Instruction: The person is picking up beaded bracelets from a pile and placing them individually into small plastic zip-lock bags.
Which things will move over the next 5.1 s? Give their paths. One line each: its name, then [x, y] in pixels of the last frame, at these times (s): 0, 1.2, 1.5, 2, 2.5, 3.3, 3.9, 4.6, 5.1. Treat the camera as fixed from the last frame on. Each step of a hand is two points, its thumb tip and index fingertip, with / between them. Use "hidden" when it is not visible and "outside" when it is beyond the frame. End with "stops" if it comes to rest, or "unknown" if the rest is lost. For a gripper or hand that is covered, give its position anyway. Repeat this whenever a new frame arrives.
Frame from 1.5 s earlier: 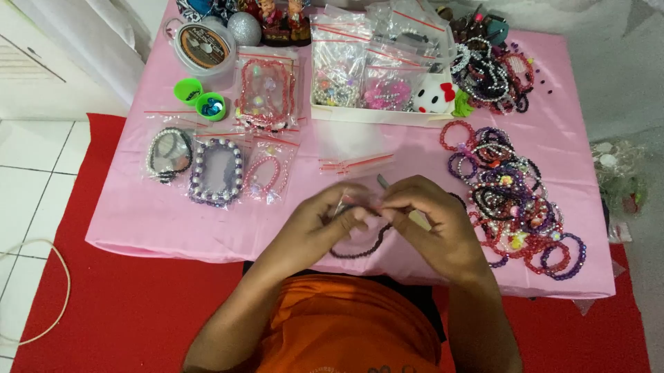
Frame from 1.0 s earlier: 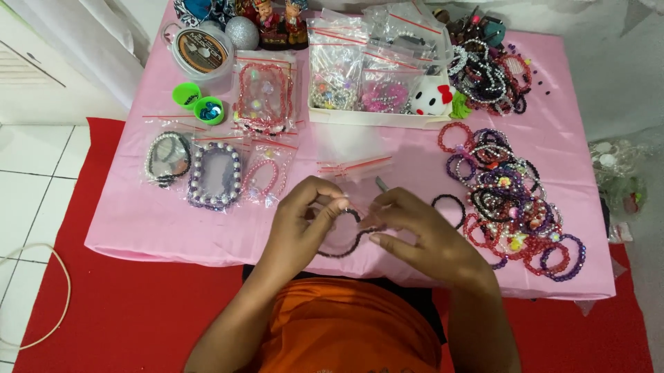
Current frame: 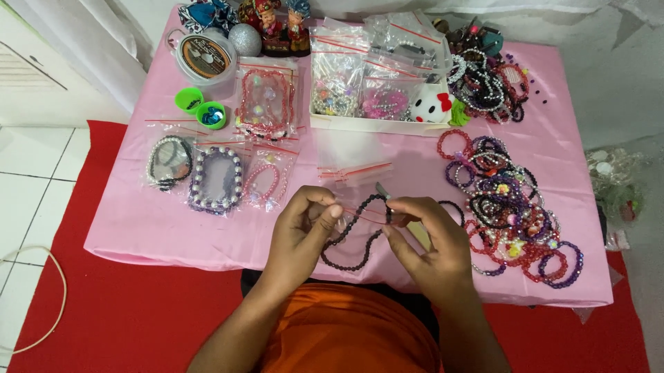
zip bag with black bead strand: [356, 232] [356, 241] [365, 238] [363, 239] [358, 239] [365, 236] [365, 232] [362, 244] [370, 248]
left hand: [333, 207]/[331, 204] [352, 217]/[351, 212] [367, 247]/[357, 216] [369, 229]/[361, 221] [360, 218]/[360, 221] [353, 238]/[352, 232] [370, 228]/[375, 218] [355, 209]/[377, 222] [355, 218]/[363, 217]
right hand: [385, 227]/[392, 202] [372, 248]/[362, 225] [391, 231]/[384, 223] [378, 238]/[373, 235] [375, 233]/[370, 227] [384, 237]/[376, 212] [389, 236]/[382, 235] [378, 237]/[365, 225] [387, 230]/[379, 222]

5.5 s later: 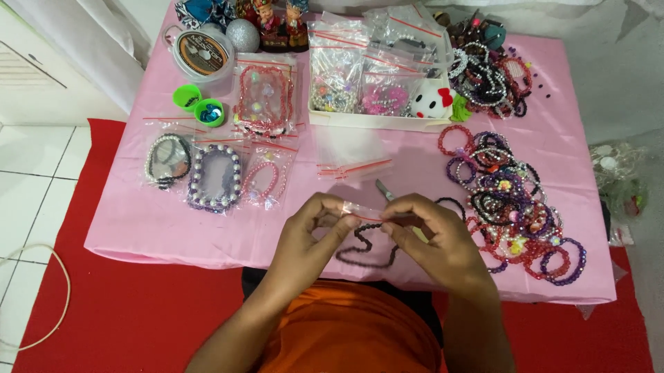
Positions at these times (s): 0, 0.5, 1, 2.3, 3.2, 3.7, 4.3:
zip bag with black bead strand: [366, 240] [360, 253] [367, 241] [355, 244] [352, 239] [360, 244] [366, 216]
left hand: [355, 219]/[351, 210] [340, 220]/[340, 218] [361, 221]/[362, 219] [343, 226]/[352, 227] [326, 209]/[330, 212] [340, 234]/[346, 223] [357, 240]/[358, 211]
right hand: [388, 230]/[380, 218] [383, 228]/[381, 235] [370, 222]/[364, 217] [365, 232]/[361, 231] [375, 245]/[377, 246] [389, 246]/[392, 258] [383, 226]/[388, 239]

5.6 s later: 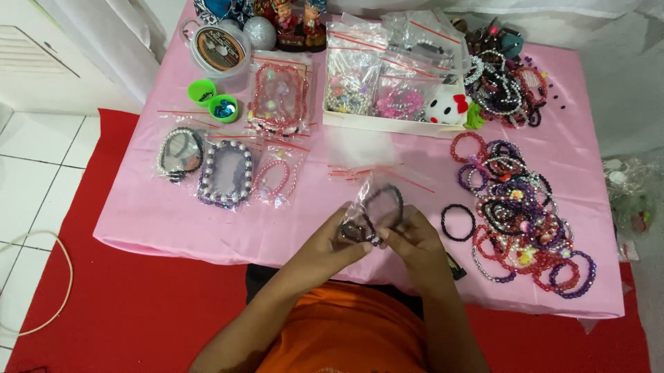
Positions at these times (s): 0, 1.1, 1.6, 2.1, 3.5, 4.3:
zip bag with black bead strand: [376, 210] [375, 218] [365, 229] [371, 229] [172, 149] [183, 130]
left hand: [369, 249]/[371, 218] [373, 237]/[375, 219] [362, 228]/[364, 227] [360, 223]/[355, 207] [146, 141]/[129, 112] [199, 136]/[171, 104]
right hand: [383, 231]/[384, 226] [385, 230]/[393, 238] [392, 226]/[390, 234] [392, 231]/[393, 225] [383, 233]/[378, 239] [382, 236]/[376, 244]

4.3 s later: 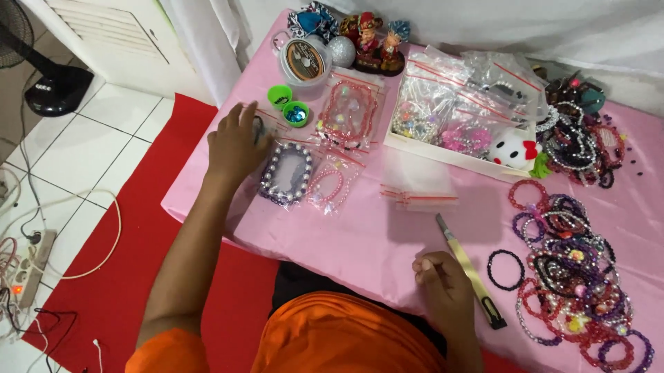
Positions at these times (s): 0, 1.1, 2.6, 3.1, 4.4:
zip bag with black bead strand: [259, 126] [231, 140] stops
empty clear zip bag: hidden [423, 189] [407, 263] hidden [379, 227]
bunch of assorted bead bracelets: [574, 261] [574, 261] [574, 261] [574, 261] [645, 255]
left hand: [271, 134]/[254, 102] [369, 239]/[374, 233] [390, 263]/[390, 265] [401, 254]/[395, 211] [368, 212]/[354, 199]
right hand: [425, 264]/[418, 270] [453, 205]/[447, 200] [454, 284]/[447, 295] [514, 290]/[504, 281] outside

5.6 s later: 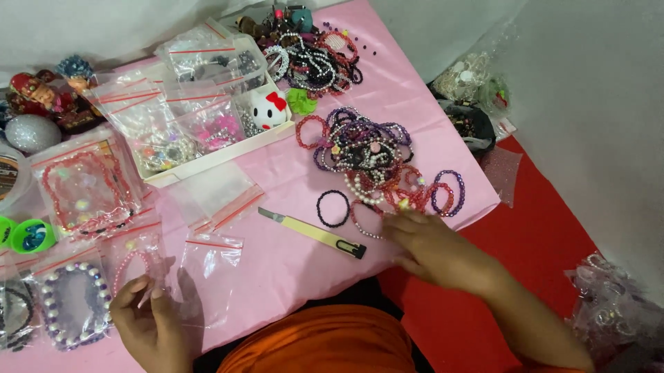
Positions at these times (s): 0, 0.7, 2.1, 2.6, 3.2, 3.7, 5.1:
red bead strand: hidden [391, 173] [244, 269] [218, 296] [215, 328] [238, 288] [258, 297]
left hand: [159, 289]/[145, 284] [156, 295]/[145, 285] [235, 284]/[246, 266] [201, 344]/[224, 279] [171, 357]/[203, 341] [164, 306]/[188, 291] [221, 324]/[216, 286]
right hand: [395, 260]/[380, 231] [389, 148]/[390, 154] [406, 184]/[410, 179] [411, 204]/[424, 187] [251, 318]/[247, 313] [324, 249]/[288, 243] [276, 302]/[277, 281]

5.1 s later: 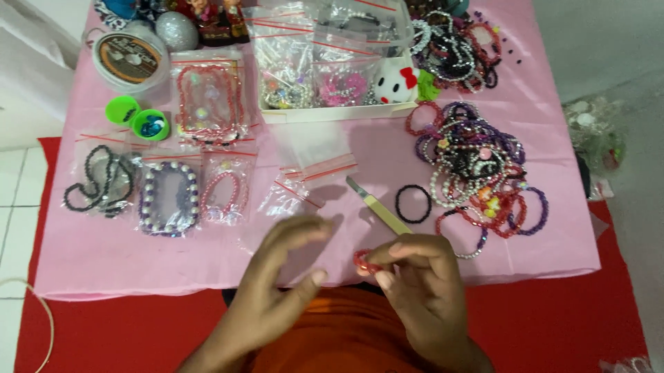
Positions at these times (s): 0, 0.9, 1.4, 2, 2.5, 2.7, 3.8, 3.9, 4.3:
red bead strand: [367, 262] [321, 268] [312, 273] [328, 273] [331, 275] [325, 274] [314, 285] [314, 288] [313, 299]
yellow utility knife: [384, 212] [383, 213] [402, 200] [397, 245] [403, 245] [391, 270] [376, 292] [371, 299] [363, 309]
left hand: [323, 272]/[327, 234] [330, 265]/[332, 260] [331, 272]/[330, 259] [345, 264]/[335, 259] [348, 272]/[343, 264] [344, 272]/[338, 267] [335, 287]/[336, 290] [337, 290]/[335, 293] [339, 306]/[337, 307]
right hand: [383, 274]/[392, 254] [385, 230]/[386, 216] [395, 216]/[405, 205] [356, 261]/[353, 258] [359, 259]/[356, 273] [352, 267]/[350, 273] [369, 315]/[367, 270] [363, 325]/[358, 276] [359, 335]/[352, 298]

